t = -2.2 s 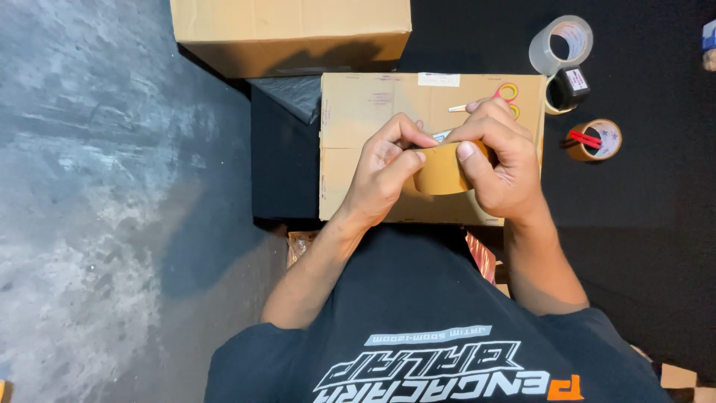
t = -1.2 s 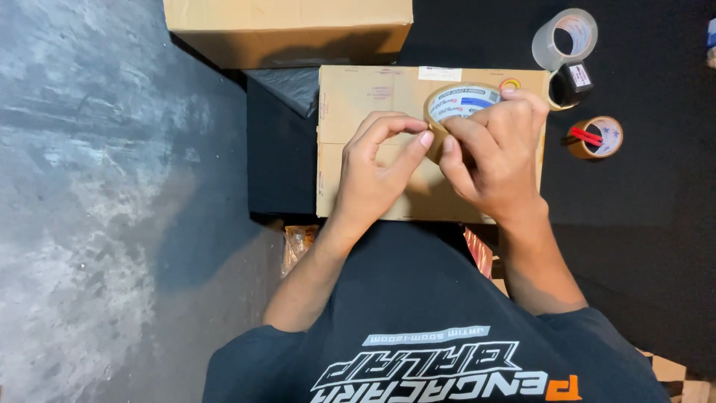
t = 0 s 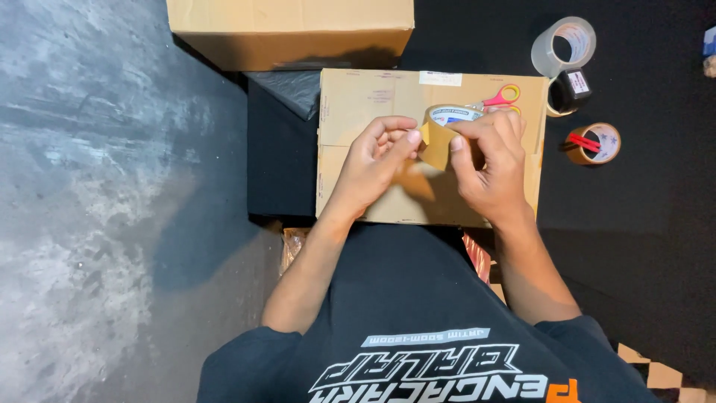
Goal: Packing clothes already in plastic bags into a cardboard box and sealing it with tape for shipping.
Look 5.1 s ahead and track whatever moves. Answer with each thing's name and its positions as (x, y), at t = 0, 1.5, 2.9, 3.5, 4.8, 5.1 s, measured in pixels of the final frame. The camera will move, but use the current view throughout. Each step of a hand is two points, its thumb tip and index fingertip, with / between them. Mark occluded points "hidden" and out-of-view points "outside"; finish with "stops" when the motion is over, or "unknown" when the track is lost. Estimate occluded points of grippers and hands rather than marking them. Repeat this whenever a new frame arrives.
brown packing tape roll: (454, 134) (476, 147) (454, 101) (419, 120) (379, 132) (385, 139)
left hand: (417, 137)/(416, 123) (399, 146)/(403, 148) (306, 132)/(338, 126) (335, 137)/(326, 124) (270, 135)/(264, 127) (241, 140)/(237, 130)
right hand: (458, 136)/(450, 125) (517, 127)/(497, 124) (502, 97)/(503, 87) (437, 147)/(452, 108) (384, 146)/(383, 92) (389, 159)/(376, 113)

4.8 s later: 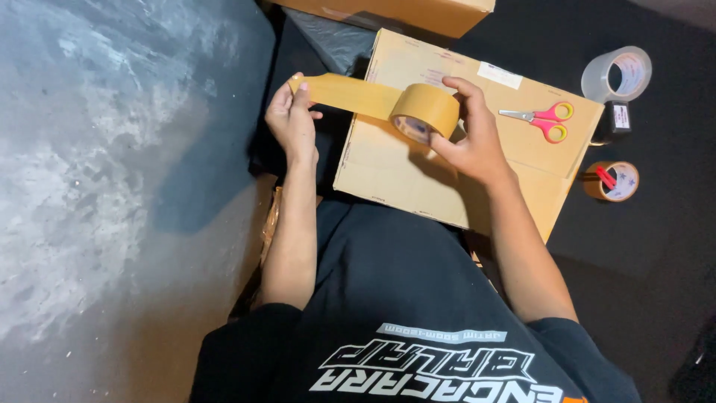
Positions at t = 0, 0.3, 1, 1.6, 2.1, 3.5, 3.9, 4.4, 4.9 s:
brown packing tape roll: (425, 114) (430, 124) (432, 129) (451, 129) (453, 129) (428, 108) (468, 148) (469, 142) (530, 151)
left hand: (303, 86)/(299, 75) (271, 82)/(268, 71) (292, 96)/(285, 90) (314, 96)/(311, 91) (345, 118)/(333, 108) (390, 126)/(371, 107) (388, 142)/(375, 107) (407, 80)/(397, 97) (414, 78)/(397, 73)
right hand: (431, 132)/(452, 73) (432, 146)/(434, 95) (443, 146)/(450, 102) (462, 144)/(473, 101) (463, 146)/(474, 101) (418, 122)/(431, 70) (479, 174)/(485, 122) (472, 158)/(499, 120) (536, 161)/(556, 141)

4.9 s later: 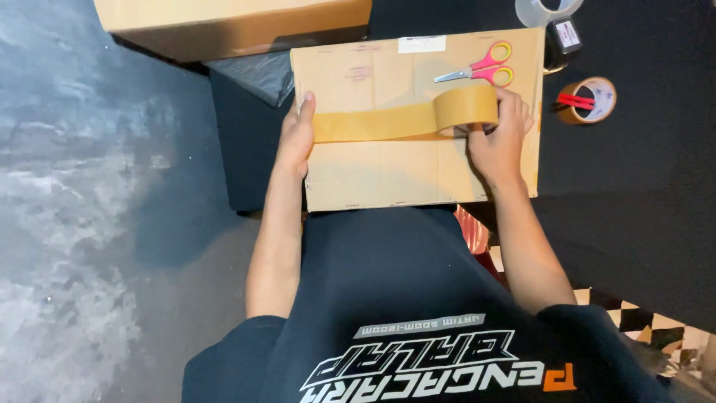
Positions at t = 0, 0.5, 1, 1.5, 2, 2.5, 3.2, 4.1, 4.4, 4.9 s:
brown packing tape roll: (465, 110) (499, 115) (464, 124) (489, 117) (517, 115) (524, 118) (529, 115) (499, 118) stops
left hand: (317, 88)/(309, 85) (298, 94)/(299, 95) (267, 100)/(272, 103) (266, 100)/(274, 102) (267, 102)/(272, 103) (269, 102)/(274, 103) (268, 105)/(281, 106) (265, 103)/(269, 106) stops
right hand: (477, 118)/(484, 91) (523, 116)/(521, 95) (471, 129)/(489, 103) (485, 127)/(494, 116) (520, 110)/(508, 111) (534, 118)/(525, 117) (518, 103)/(509, 99) (487, 117)/(482, 113) (486, 124)/(490, 114) (492, 128)/(499, 131)

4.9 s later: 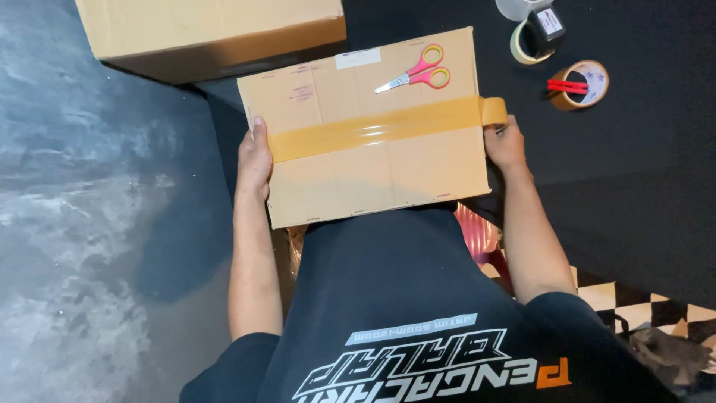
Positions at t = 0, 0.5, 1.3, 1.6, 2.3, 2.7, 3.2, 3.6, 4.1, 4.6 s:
pink and yellow scissors: (416, 74) (417, 70) (434, 65) (538, 83) (481, 155) (477, 146) (481, 155) (490, 164) (482, 151) (475, 148)
left hand: (259, 113)/(269, 118) (259, 116)/(256, 117) (413, 102)/(418, 88) (459, 118)/(470, 85) (475, 121)/(489, 90) stops
right hand: (487, 121)/(495, 124) (438, 50)/(422, 31) (459, 79)/(456, 70) (543, 97)/(536, 83) (509, 163)/(487, 164) (502, 153)/(475, 152) (505, 164)/(481, 161) (523, 169)/(480, 176) (511, 156)/(478, 163) (500, 159)/(471, 156)

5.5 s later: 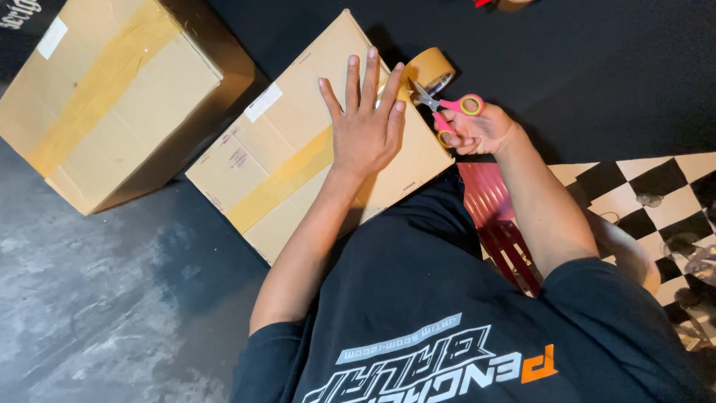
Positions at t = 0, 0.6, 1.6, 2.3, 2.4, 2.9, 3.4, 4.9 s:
pink and yellow scissors: (443, 110) (434, 93) (480, 69) (470, 87) stops
left hand: (403, 102)/(401, 63) (401, 103)/(400, 64) (426, 94)/(408, 84) (294, 186)/(272, 159) (263, 207)/(235, 190) (248, 208)/(213, 208) (221, 224)/(232, 202) (238, 212)/(209, 201)
right hand: (467, 107)/(441, 126) (457, 91)/(429, 112) (472, 84)/(486, 74) (357, 152)/(344, 114) (372, 138)/(371, 92) (334, 156)/(323, 116) (505, 3)/outside outside

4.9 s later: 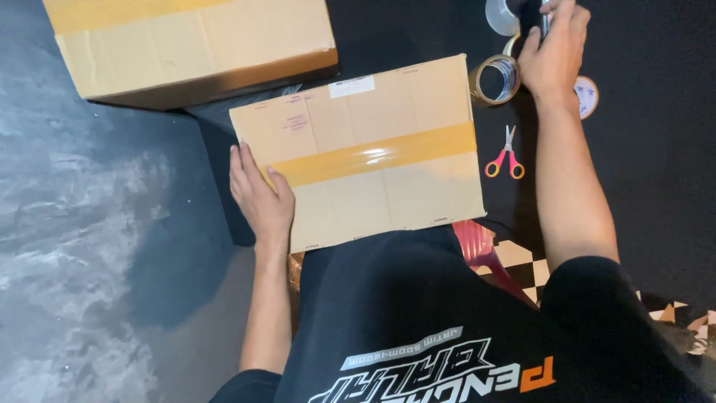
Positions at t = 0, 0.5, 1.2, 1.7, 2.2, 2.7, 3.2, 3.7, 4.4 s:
brown packing tape roll: (494, 81) (494, 81) (502, 66) (352, 172) (383, 160) (497, 74) (491, 81) stops
small black box with white label: (536, 19) (457, 35) stops
cream masking tape roll: (515, 48) (515, 48) (515, 48) (515, 48) (515, 48) (515, 48) (530, 48) (504, 36) (365, 157)
left hand: (267, 170)/(242, 146) (290, 160)/(273, 132) (290, 163)/(274, 137) (378, 182)/(370, 165) (373, 193)/(372, 167) (390, 161)/(396, 144) (395, 150)/(397, 131) (399, 134)/(404, 115) (371, 190)/(379, 181)
right hand: (537, 32)/(546, 10) (455, 55)/(466, 21) (512, 64)/(510, 68) (392, 153)/(377, 147) (405, 157)/(409, 122) (473, 83)/(483, 60) (503, 48)/(504, 49) (523, 55)/(514, 51) (395, 172)/(390, 141)

